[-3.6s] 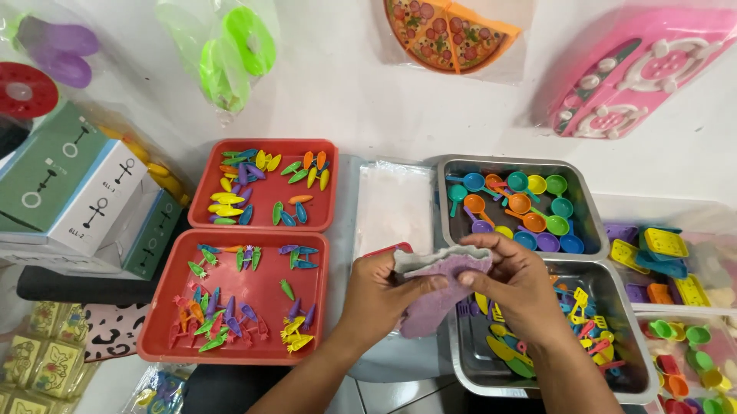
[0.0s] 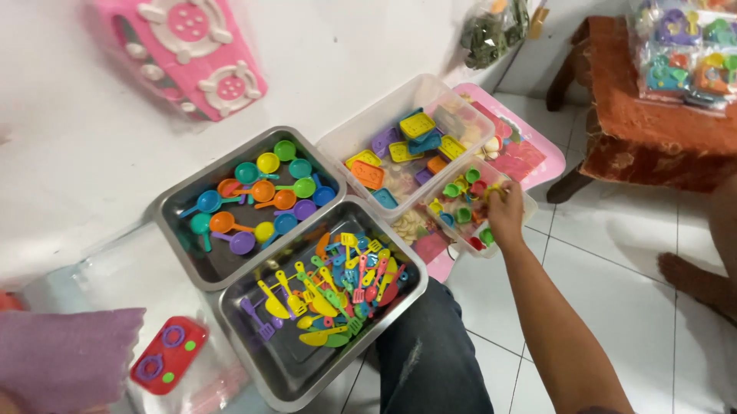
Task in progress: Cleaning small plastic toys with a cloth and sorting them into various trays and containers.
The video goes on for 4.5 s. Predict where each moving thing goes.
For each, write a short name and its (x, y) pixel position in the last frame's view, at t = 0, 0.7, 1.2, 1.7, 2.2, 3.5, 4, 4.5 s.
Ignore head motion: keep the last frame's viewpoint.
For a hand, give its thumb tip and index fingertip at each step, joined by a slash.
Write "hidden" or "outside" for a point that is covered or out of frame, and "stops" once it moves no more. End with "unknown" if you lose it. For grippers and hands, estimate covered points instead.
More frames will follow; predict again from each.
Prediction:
purple and grey cloth: hidden (110, 339) (10, 382) (71, 361) (100, 346) (63, 352) (28, 347) (88, 345)
yellow two-handled toy pot: hidden (99, 349) (110, 337) (170, 282) (117, 337) (129, 299) (135, 318) (118, 342)
right hand: (486, 194)/(491, 186) (120, 364)/(73, 340) (127, 358)/(94, 315) (191, 301)/(158, 273) (142, 352)/(97, 323) (155, 333)/(103, 293) (149, 340)/(119, 297) (145, 365)/(97, 329)

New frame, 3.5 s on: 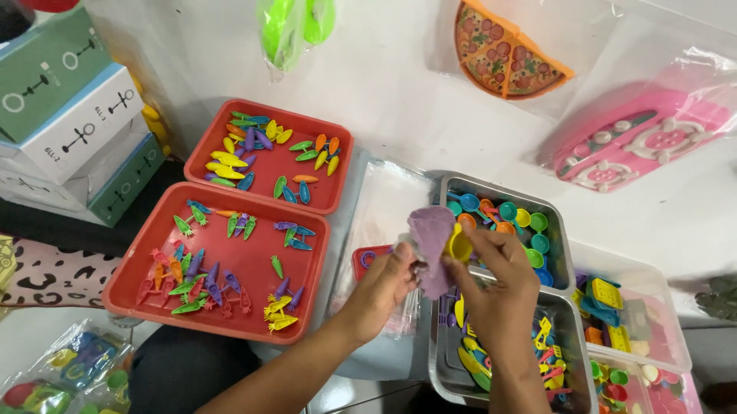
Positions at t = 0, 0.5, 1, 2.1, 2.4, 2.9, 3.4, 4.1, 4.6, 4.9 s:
purple and grey cloth: (431, 246) (430, 229) (429, 250) (424, 252) (428, 251) (421, 253) (429, 252) (421, 276) (420, 276) (433, 249)
yellow two-handled toy pot: (459, 244) (448, 257) (442, 265) (441, 254) (448, 253) (436, 258) (453, 259) (450, 249) (436, 266) (434, 266)
left hand: (400, 247)/(444, 252) (423, 268)/(434, 289) (389, 233)/(434, 239) (399, 238)/(434, 256) (416, 252)/(416, 283) (421, 261)/(427, 270) (401, 261)/(429, 256) (422, 271)/(428, 259) (418, 280)/(411, 273) (404, 277)/(428, 249)
right hand: (443, 274)/(455, 229) (439, 275)/(456, 238) (435, 289)/(448, 248) (441, 284)/(435, 254) (445, 278)/(464, 242) (443, 288)/(448, 249) (446, 279)/(464, 246) (449, 280)/(462, 238) (435, 285)/(430, 254) (434, 282)/(464, 257)

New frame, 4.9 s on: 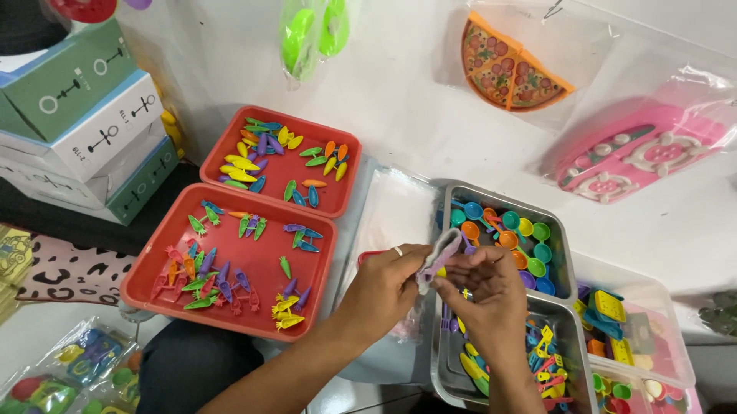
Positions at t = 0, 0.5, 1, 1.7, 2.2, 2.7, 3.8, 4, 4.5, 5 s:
purple and grey cloth: (440, 255) (438, 271) (428, 270) (358, 214) (363, 209) (360, 210) (401, 245) (427, 268) (436, 278) (459, 296)
yellow two-handled toy pot: (441, 271) (446, 268) (451, 264) (403, 234) (398, 234) stops
purple toy frying pan: (469, 247) (469, 247) (469, 247) (469, 247) (477, 252) (483, 256) (487, 246) (454, 258) (485, 263) hidden
left hand: (412, 282)/(436, 255) (415, 290)/(437, 258) (418, 276)/(430, 253) (355, 192)/(347, 192) (338, 187)/(346, 186) (337, 181)/(346, 180) (390, 221)/(390, 232) (417, 246)/(426, 261) (427, 286)/(435, 284) (442, 294)/(463, 269)
right hand: (440, 288)/(469, 265) (440, 282)/(462, 272) (453, 282)/(459, 258) (404, 232)/(406, 230) (457, 233)/(460, 228) (472, 268)/(479, 249) (494, 253)/(503, 241) (461, 272)/(468, 265) (474, 297)/(474, 273) (476, 307)/(467, 297)

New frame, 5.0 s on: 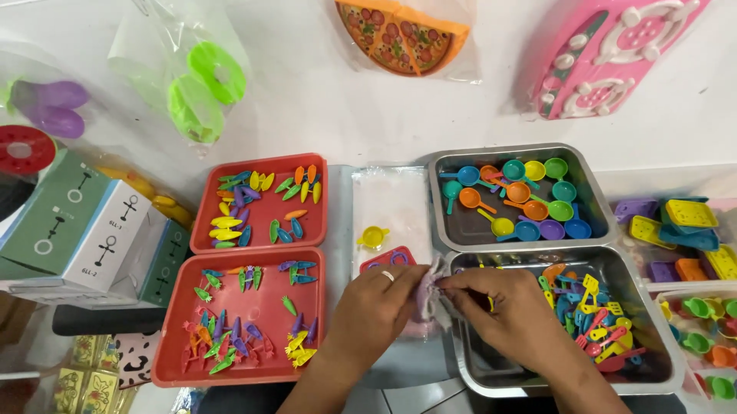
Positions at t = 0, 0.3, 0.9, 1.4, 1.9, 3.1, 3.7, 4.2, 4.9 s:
purple and grey cloth: (431, 293) (435, 305) (396, 283) (412, 284) (387, 272) (419, 281) (414, 293) (418, 274) (437, 300)
purple toy frying pan: hidden hidden hidden hidden (405, 271) (465, 310) (462, 314) (411, 265) (400, 255)
left hand: (413, 296)/(426, 264) (422, 303)/(433, 277) (392, 289)/(393, 281) (399, 276)/(417, 285) (397, 290)/(391, 245) (402, 276)/(409, 276) (403, 292)/(412, 267) (415, 279)/(426, 272) (429, 299)/(420, 307)
right hand: (456, 298)/(444, 290) (460, 309)/(449, 298) (438, 318)/(433, 299) (437, 306)/(430, 288) (434, 299)/(424, 280) (447, 304)/(440, 287) (441, 300)/(432, 285) (434, 301)/(428, 284) (465, 278)/(461, 261)

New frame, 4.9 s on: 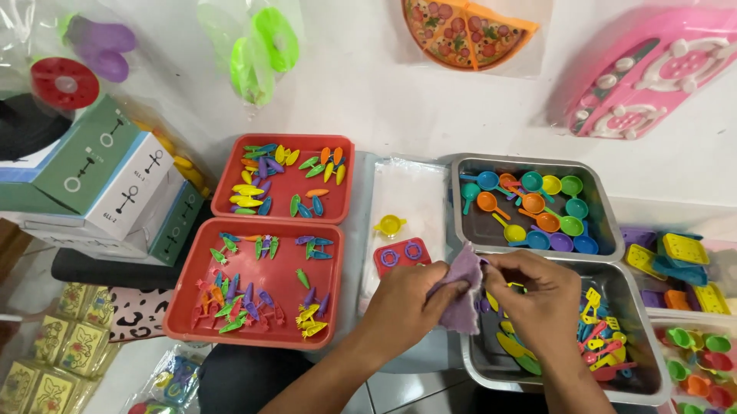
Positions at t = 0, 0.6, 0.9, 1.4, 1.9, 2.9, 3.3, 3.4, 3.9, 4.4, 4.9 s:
purple and grey cloth: (461, 290) (336, 223) (343, 218) (347, 194) (335, 216) (441, 289) (426, 273) (420, 264) (408, 250) (400, 249) (391, 248)
purple toy frying pan: (434, 242) (430, 234) (412, 225) stops
yellow toy utensil set: (503, 288) (503, 288) (503, 288) (503, 288) (503, 288) (503, 288) (503, 288) (503, 288) (503, 288) (503, 288) (576, 288)
left hand: (454, 288)/(443, 295) (296, 189)/(338, 203) (317, 207)/(328, 200) (337, 207)/(328, 197) (331, 203)/(325, 204) (427, 262)/(422, 276) (442, 269)/(422, 256) (443, 258)/(405, 270) (416, 242)/(406, 239) (410, 239)/(402, 238) (400, 234)/(383, 252)
right hand: (486, 274)/(484, 258) (440, 230)/(434, 224) (448, 222)/(449, 210) (519, 302)/(526, 282) (518, 305)/(528, 286) (450, 318)/(455, 270) (460, 304)/(463, 298) (495, 301)/(500, 277) (524, 324)/(536, 297) (530, 316)/(539, 309) (605, 272)/(596, 271)

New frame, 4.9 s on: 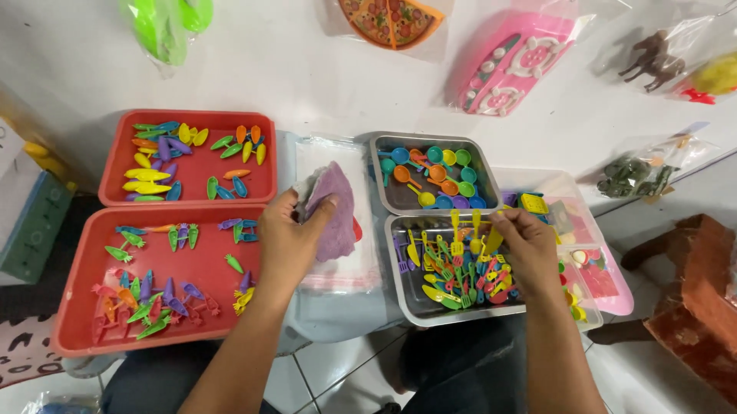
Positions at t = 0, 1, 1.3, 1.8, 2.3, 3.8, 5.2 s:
purple and grey cloth: (330, 214) (374, 247) (379, 249) (382, 250) (383, 255) (374, 241) (370, 246)
yellow toy utensil set: (474, 235) (398, 248) (405, 246) (407, 250) (403, 256) (401, 248) (396, 229)
left hand: (338, 200)/(323, 220) (365, 223)/(371, 232) (362, 249)/(375, 223) (362, 256)/(372, 254) (384, 253)/(385, 250) (380, 229)/(379, 224) (385, 229)/(376, 230)
right hand: (493, 218)/(487, 219) (393, 232)/(398, 219) (403, 228)/(409, 216) (401, 234)/(406, 221) (394, 240)/(392, 220) (391, 244)/(386, 220) (403, 231)/(408, 227)

